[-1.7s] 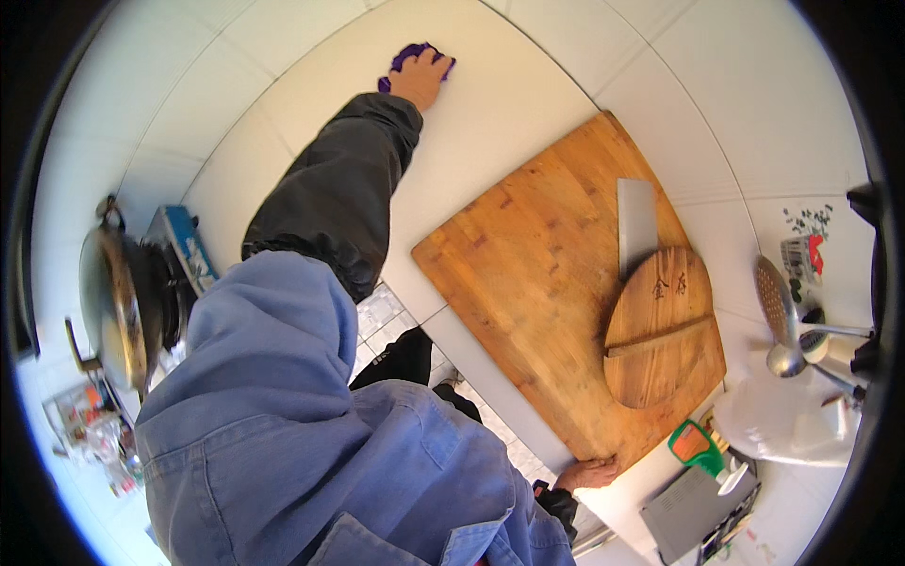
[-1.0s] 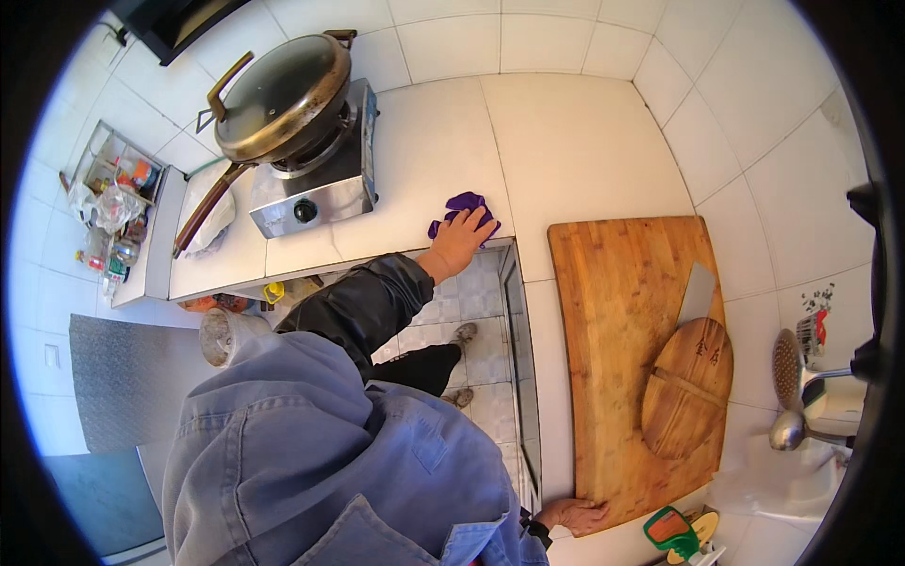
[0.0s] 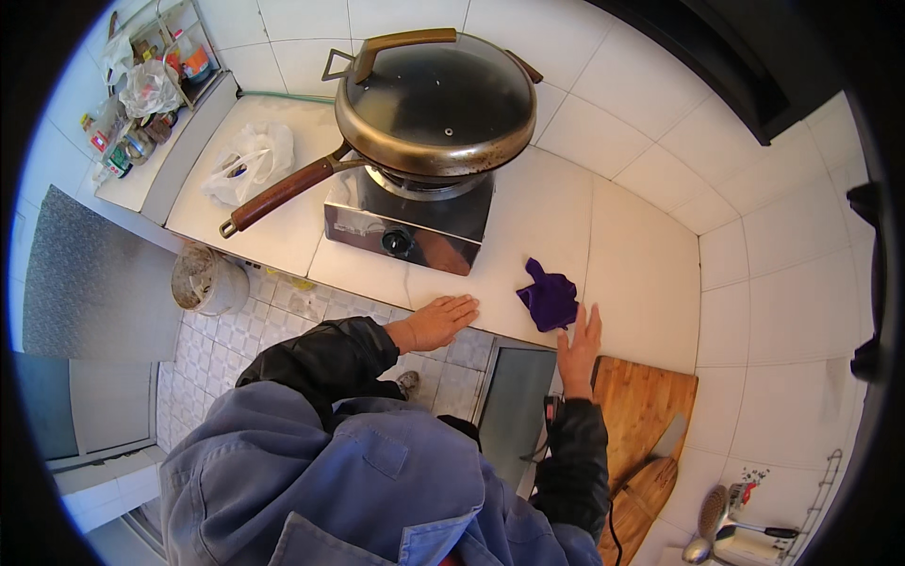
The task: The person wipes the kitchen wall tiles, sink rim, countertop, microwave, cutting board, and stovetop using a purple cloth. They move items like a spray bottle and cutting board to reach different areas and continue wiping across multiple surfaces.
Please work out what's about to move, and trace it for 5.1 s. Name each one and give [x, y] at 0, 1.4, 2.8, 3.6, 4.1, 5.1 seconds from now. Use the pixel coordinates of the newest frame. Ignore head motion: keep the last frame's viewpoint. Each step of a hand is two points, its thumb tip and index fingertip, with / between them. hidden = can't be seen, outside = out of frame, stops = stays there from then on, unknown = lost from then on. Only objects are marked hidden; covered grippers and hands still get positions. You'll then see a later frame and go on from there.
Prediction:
purple cloth: [547, 299] [636, 240] [675, 284] [524, 255] [491, 278] [531, 289]
left hand: [453, 339]/[478, 310] [439, 326]/[473, 308] [442, 321]/[473, 307] [395, 325]/[409, 303] [371, 310]/[376, 286] [359, 288]/[359, 268]
right hand: [564, 330]/[582, 305] [618, 243]/[622, 238] [663, 290]/[667, 280] [533, 285]/[517, 263] [498, 310]/[483, 291] [519, 320]/[515, 295]

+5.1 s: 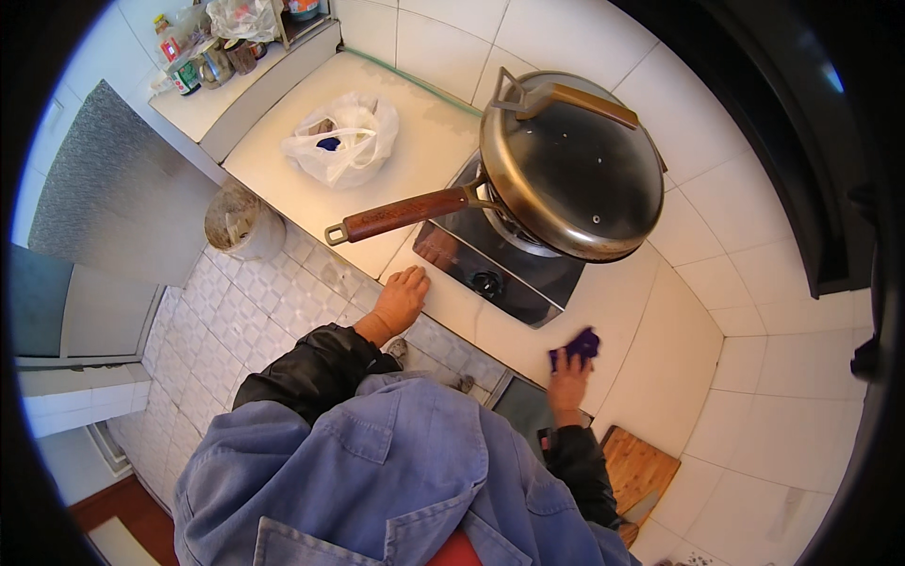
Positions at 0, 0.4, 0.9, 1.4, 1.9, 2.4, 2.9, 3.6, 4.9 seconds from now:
purple cloth: [578, 350] [566, 355] [531, 335] [526, 339] [560, 341] [557, 270] [563, 297] [610, 375] [549, 346]
left hand: [422, 301]/[428, 281] [423, 307]/[429, 284] [415, 304]/[427, 279] [408, 297]/[422, 273] [407, 295]/[421, 269] [403, 294]/[418, 268] [406, 298]/[420, 271] [402, 296]/[419, 270] [412, 301]/[425, 271]
right hand: [556, 372]/[561, 349] [550, 379]/[552, 355] [523, 359]/[523, 339] [513, 362]/[512, 343] [541, 356]/[545, 340] [547, 289]/[549, 270] [565, 320]/[567, 305] [601, 390]/[610, 380] [541, 363]/[549, 350]

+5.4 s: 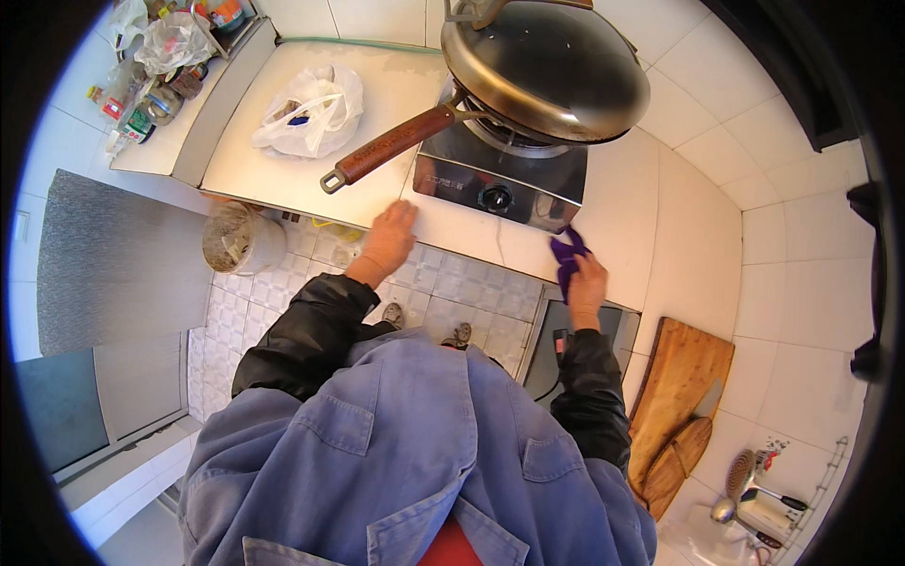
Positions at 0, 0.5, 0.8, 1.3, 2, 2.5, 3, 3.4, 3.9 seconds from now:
purple cloth: [568, 256] [561, 191] [578, 193] [518, 245] [455, 226] [401, 202] [481, 232] [494, 240] [405, 223]
left hand: [412, 239]/[413, 207] [393, 235]/[383, 197] [393, 236]/[383, 199] [392, 237]/[383, 199] [391, 240]/[388, 201] [387, 236]/[388, 201] stops
right hand: [576, 274]/[577, 254] [534, 194]/[530, 175] [571, 208]/[571, 185] [520, 258]/[518, 238] [465, 257]/[451, 235] [405, 237]/[399, 220] [473, 260]/[474, 239] [494, 268]/[491, 249] [411, 251]/[402, 232]

